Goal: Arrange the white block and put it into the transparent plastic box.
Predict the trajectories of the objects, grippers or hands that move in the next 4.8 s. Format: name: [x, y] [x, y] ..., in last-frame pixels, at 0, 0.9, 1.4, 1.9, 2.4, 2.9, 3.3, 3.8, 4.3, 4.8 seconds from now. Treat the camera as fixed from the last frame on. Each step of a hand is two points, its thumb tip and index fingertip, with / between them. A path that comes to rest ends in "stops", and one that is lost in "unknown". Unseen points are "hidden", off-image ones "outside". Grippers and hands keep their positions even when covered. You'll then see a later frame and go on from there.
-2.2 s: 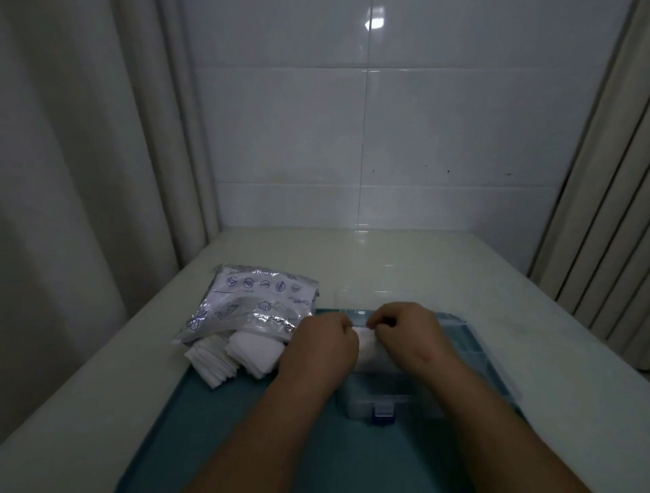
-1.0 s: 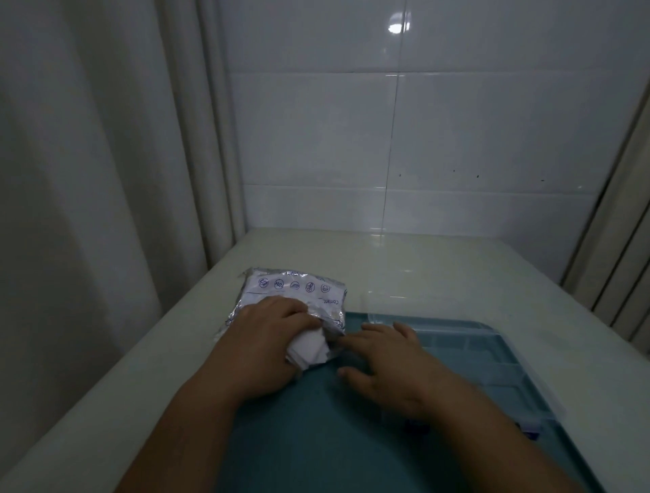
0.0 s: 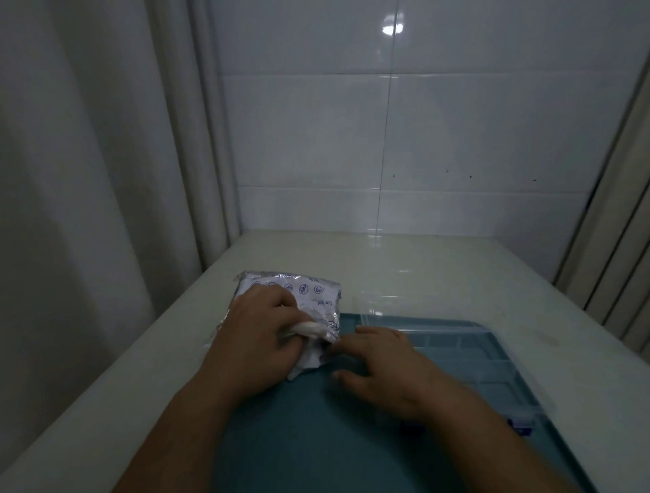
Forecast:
stack of white cotton pads: [308, 332] [405, 313] [391, 324] [391, 329] [389, 333] [386, 342] [385, 346] stops
left hand: [302, 331]/[314, 327] [385, 312]/[381, 307] [375, 320]/[382, 314] [372, 320]/[380, 317] [370, 321]/[380, 316] [371, 329]/[376, 312] [376, 340]/[376, 322] [372, 342]/[377, 330] [363, 329]/[370, 315] [321, 318]/[337, 318]
right hand: [332, 368]/[320, 343] [408, 306]/[415, 302] [392, 319]/[396, 324] [391, 328]/[394, 328] [390, 331]/[392, 331] [387, 337]/[381, 323] [390, 341]/[382, 330] [397, 342]/[387, 338] [399, 328]/[386, 327] [391, 322]/[382, 322]

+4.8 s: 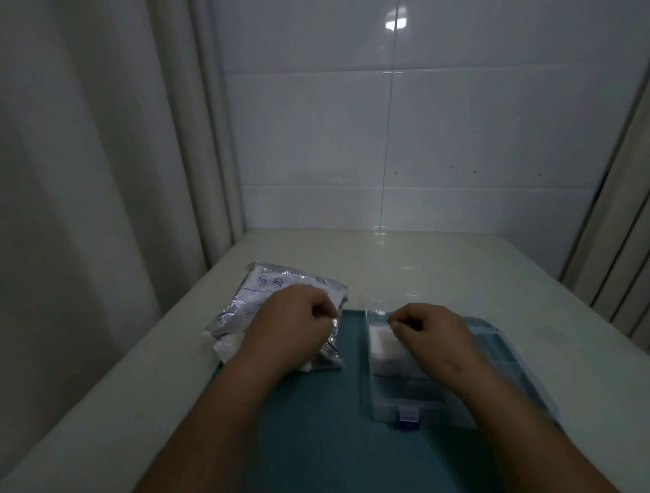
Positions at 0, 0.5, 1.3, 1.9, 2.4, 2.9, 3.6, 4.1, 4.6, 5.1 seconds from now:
stack of white cotton pads: [302, 344] [302, 344] [307, 340] [310, 339] [313, 332] [318, 341] [379, 299] [378, 304] [379, 306] [378, 299]
silver foil bag: [274, 295] [274, 295] [285, 298] [287, 296] [289, 296] [280, 300] stops
left hand: [322, 315]/[338, 314] [310, 339]/[314, 332] [316, 343]/[320, 322] [306, 353]/[312, 334] [316, 339]/[313, 329] [313, 343]/[318, 333] [353, 305]/[347, 270] [362, 300]/[361, 287] [363, 306]/[360, 284] [370, 311]/[362, 284]
right hand: [393, 319]/[384, 318] [333, 363]/[316, 350] [338, 363]/[321, 331] [337, 364]/[322, 335] [336, 363]/[319, 332] [340, 364]/[326, 319] [383, 290]/[382, 290] [398, 291]/[397, 292] [399, 291]/[397, 296] [400, 289]/[395, 287]

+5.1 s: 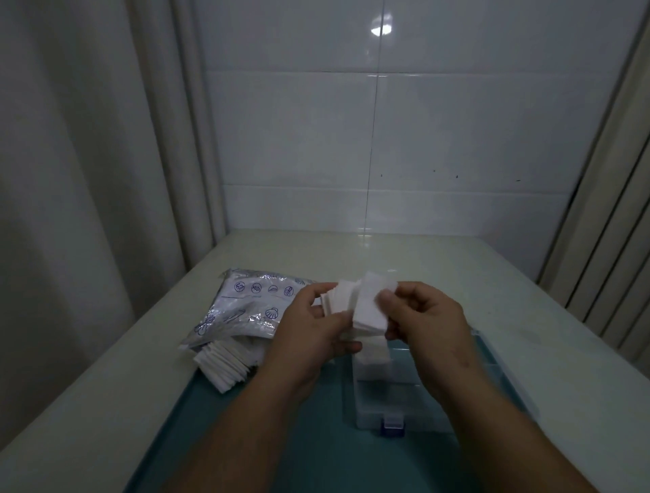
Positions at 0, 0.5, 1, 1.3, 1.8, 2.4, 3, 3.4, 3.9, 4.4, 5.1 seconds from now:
stack of white cotton pads: [361, 305] [362, 316] [361, 316] [362, 315] [363, 312] [350, 310] [370, 335] [369, 333] [375, 333] [390, 304] [408, 333]
left hand: [353, 314]/[346, 287] [349, 318]/[358, 291] [350, 314]/[350, 292] [354, 306]/[354, 290] [359, 316]/[349, 288] [352, 330]/[338, 281] [354, 308]/[365, 319] [351, 307]/[361, 315] [361, 309]/[370, 317] [378, 310]/[367, 289] [393, 309]/[394, 314]
right hand: [384, 292]/[379, 290] [377, 303]/[370, 309] [383, 300]/[375, 304] [377, 299]/[379, 302] [380, 298]/[384, 304] [372, 314]/[374, 304] [368, 349]/[374, 318] [364, 345]/[376, 316] [372, 332]/[385, 311] [398, 293]/[414, 298] [409, 321]/[410, 323]

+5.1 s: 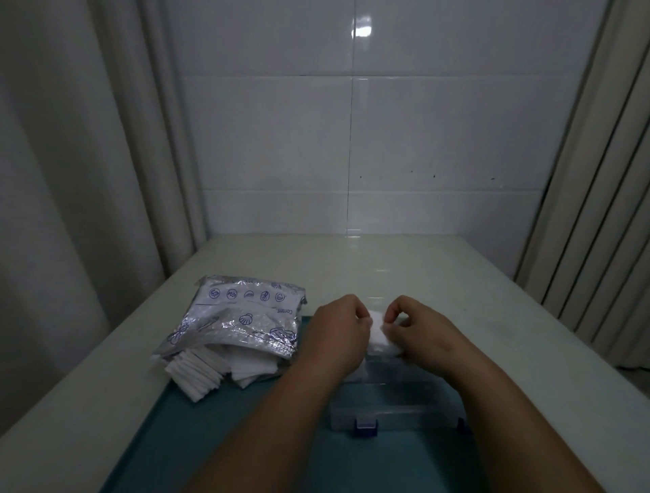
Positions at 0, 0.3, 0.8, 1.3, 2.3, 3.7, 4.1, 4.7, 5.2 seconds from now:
stack of white cotton pads: [380, 333] [382, 342] [376, 354] [374, 356] hidden [368, 363] stops
stack of white cotton pads: [196, 372] [196, 372] [196, 372] [196, 372] [192, 352] [194, 353] [198, 355] [238, 335] [336, 313]
left hand: [367, 310]/[368, 315] [369, 324]/[374, 324] [366, 347]/[370, 336] [366, 340]/[368, 332] [200, 350]/[189, 330] [213, 345]/[176, 341] [203, 354]/[176, 337] [228, 334]/[210, 291] [329, 331]/[318, 271]
right hand: [382, 321]/[384, 323] [382, 336]/[383, 332] [375, 350]/[376, 344] [384, 343]/[384, 343] [344, 330]/[339, 321] [295, 366]/[281, 351] [295, 370]/[279, 352] [310, 347]/[296, 337] [356, 315]/[355, 292]

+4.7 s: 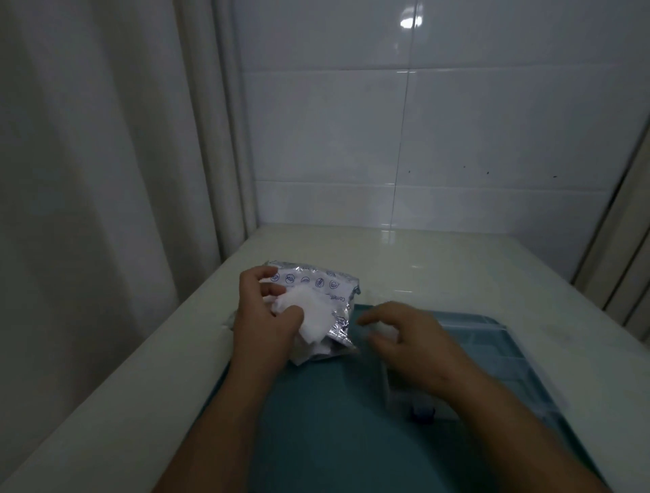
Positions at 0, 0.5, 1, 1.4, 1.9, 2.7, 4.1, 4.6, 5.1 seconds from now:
stack of white cotton pads: [305, 312] [394, 300] [392, 313] [390, 322] [406, 328] [451, 299] [465, 349] [462, 348] [458, 345]
left hand: [295, 311]/[279, 271] [386, 317]/[375, 260] [376, 332]/[391, 285] [379, 326]/[389, 287] [389, 304]/[396, 312] [437, 307]/[421, 296] [462, 343]/[448, 333] [459, 339]/[446, 334] [449, 333]/[439, 333]
right hand: [366, 331]/[352, 320] [414, 303]/[411, 282] [400, 331]/[400, 311] [400, 328]/[403, 300] [394, 344]/[400, 311] [452, 288]/[467, 293] [471, 349]/[465, 338] [459, 349]/[467, 337] [461, 341]/[464, 344]

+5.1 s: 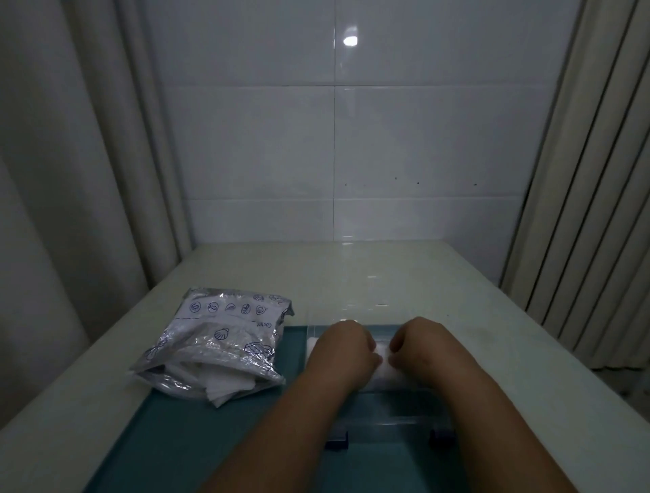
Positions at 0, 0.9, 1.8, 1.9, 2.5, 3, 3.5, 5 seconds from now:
stack of white cotton pads: [229, 382] hidden [247, 358] [248, 360] [250, 357] [248, 353] [257, 314] [322, 324]
left hand: [379, 349]/[372, 348] [262, 330]/[269, 326] [239, 367]/[251, 337] [240, 367]/[250, 338] [238, 363]/[248, 347] [231, 362]/[243, 349] [251, 316]/[250, 301] [301, 331]/[294, 297]
right hand: [393, 354]/[397, 356] [310, 348]/[302, 321] [283, 384]/[255, 345] [286, 386]/[256, 348] [282, 390]/[253, 350] [279, 392]/[253, 354] [298, 329]/[295, 314] [320, 325]/[329, 312]

